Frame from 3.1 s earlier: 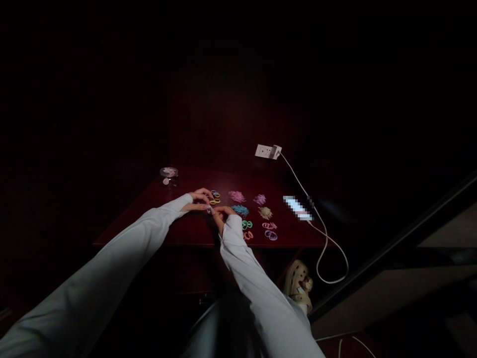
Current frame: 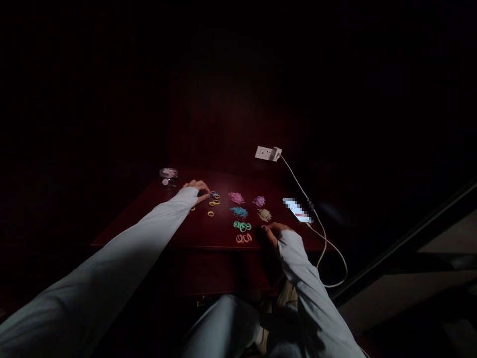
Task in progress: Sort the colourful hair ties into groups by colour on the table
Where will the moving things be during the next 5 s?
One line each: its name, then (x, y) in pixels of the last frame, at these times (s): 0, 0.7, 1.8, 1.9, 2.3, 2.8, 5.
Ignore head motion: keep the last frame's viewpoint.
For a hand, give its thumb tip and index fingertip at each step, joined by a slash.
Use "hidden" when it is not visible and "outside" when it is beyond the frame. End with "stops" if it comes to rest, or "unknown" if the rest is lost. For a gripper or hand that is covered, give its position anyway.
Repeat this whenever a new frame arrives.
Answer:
purple hair tie: (213, 193) (212, 195) (227, 208) (235, 211) (271, 233) (270, 235) (273, 238)
left hand: (208, 195)/(208, 195) (215, 195)/(211, 195) (227, 206)/(227, 206) (224, 207)/(225, 205) (189, 202)/(190, 205) (191, 200)/(190, 203) (198, 212)/(202, 210)
right hand: (265, 225)/(264, 233) (255, 229)/(253, 233) (230, 204)/(226, 211) (236, 209)/(233, 215) (274, 227)/(276, 234) (272, 234)/(272, 236) (215, 206)/(216, 203)

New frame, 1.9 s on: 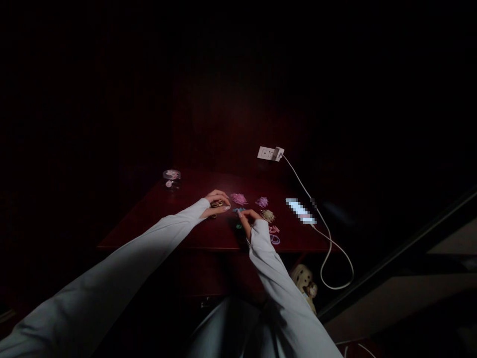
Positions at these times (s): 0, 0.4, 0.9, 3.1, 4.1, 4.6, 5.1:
purple hair tie: (238, 212) (274, 234) (273, 237) (277, 239) hidden hidden hidden
yellow hair tie: (219, 203) (219, 203) (219, 203) hidden (219, 205) (237, 189) (236, 191)
left hand: (227, 208)/(228, 206) (192, 204)/(193, 207) (194, 201)/(193, 204) (201, 213)/(205, 212) (202, 214)/(208, 213) (211, 208)/(213, 206) (209, 196)/(210, 197)
right hand: (238, 210)/(236, 216) (277, 228)/(280, 235) (276, 235)/(275, 238) (218, 207)/(219, 204) (221, 208)/(221, 205) (243, 190)/(241, 190) (241, 190)/(241, 190)

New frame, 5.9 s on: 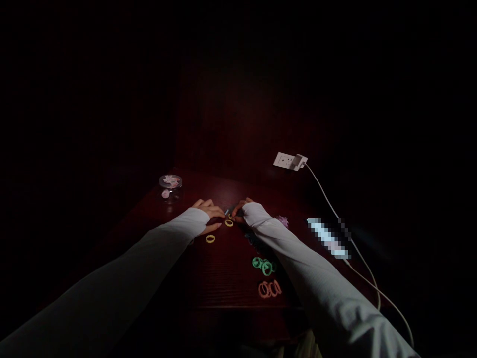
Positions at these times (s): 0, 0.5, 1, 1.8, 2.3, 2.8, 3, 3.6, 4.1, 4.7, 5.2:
yellow hair tie: (229, 223) (228, 222) (245, 205) stops
yellow hair tie: (210, 239) (210, 239) (210, 239) (210, 239) (210, 238) (246, 202) (242, 205) stops
light blue hair tie: (228, 215) (228, 215) (228, 215) (228, 215) (228, 215) (228, 215) (228, 215) (228, 215) (228, 218) (216, 212) (264, 197)
left hand: (219, 224)/(225, 219) (218, 218)/(222, 216) (219, 218)/(223, 216) (216, 213)/(218, 212) (208, 211)/(215, 213) (211, 211)/(214, 213) (209, 210)/(213, 212) (207, 208)/(212, 211) (200, 205)/(209, 207) (199, 199)/(205, 200) (203, 203)/(205, 204)
right hand: (235, 218)/(232, 219) (232, 225)/(232, 226) (254, 199)/(253, 200) (248, 201)/(249, 202) (208, 240)/(208, 237) (242, 201)/(245, 204) (252, 197)/(254, 199) (249, 198)/(248, 199) (230, 222)/(229, 220) (218, 217)/(217, 217) (265, 199)/(264, 199)

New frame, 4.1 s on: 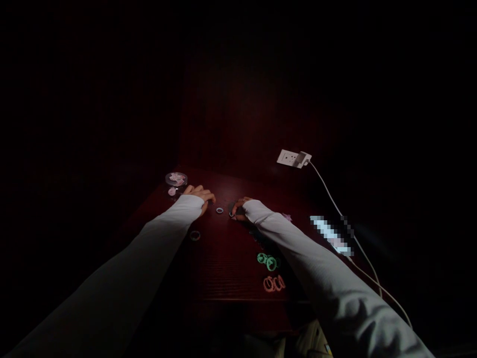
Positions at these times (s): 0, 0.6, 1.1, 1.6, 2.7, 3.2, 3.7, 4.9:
light blue hair tie: (233, 215) (220, 208) (268, 194) (268, 197) (275, 208) stops
right hand: (234, 218)/(233, 216) (223, 213)/(222, 213) (269, 196)/(267, 196) (266, 198)/(265, 199) (230, 207)/(228, 209) (280, 203)/(279, 204) unknown

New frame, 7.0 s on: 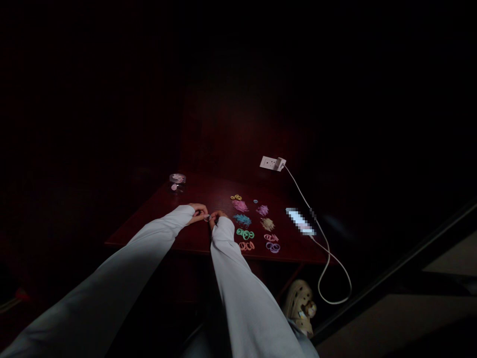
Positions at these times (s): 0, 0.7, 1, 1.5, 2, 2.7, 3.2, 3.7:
greyish-purple hair tie: (207, 217) (215, 211) (214, 210) (224, 205) stops
left hand: (208, 215)/(205, 219) (211, 212)/(208, 215) (213, 209)/(210, 212) (222, 203)/(219, 206) (223, 200)/(219, 202) (218, 207)/(222, 205) stops
right hand: (212, 218)/(210, 217) (217, 213)/(215, 209) (216, 212)/(215, 204) (212, 221)/(209, 222) stops

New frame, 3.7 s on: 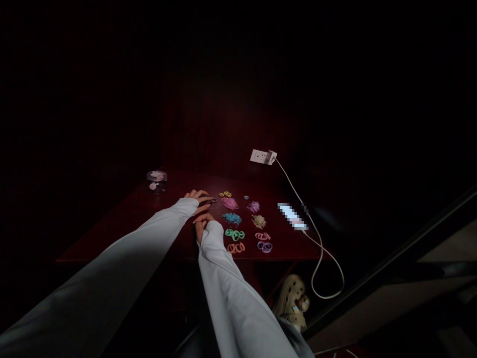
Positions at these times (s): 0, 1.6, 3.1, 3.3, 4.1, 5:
left hand: (207, 204)/(212, 199) (217, 201)/(214, 201) (221, 196)/(221, 198) (221, 196)/(220, 199) (218, 194)/(217, 197) (204, 201)/(204, 195)
right hand: (197, 221)/(195, 224) (234, 201)/(234, 200) unknown

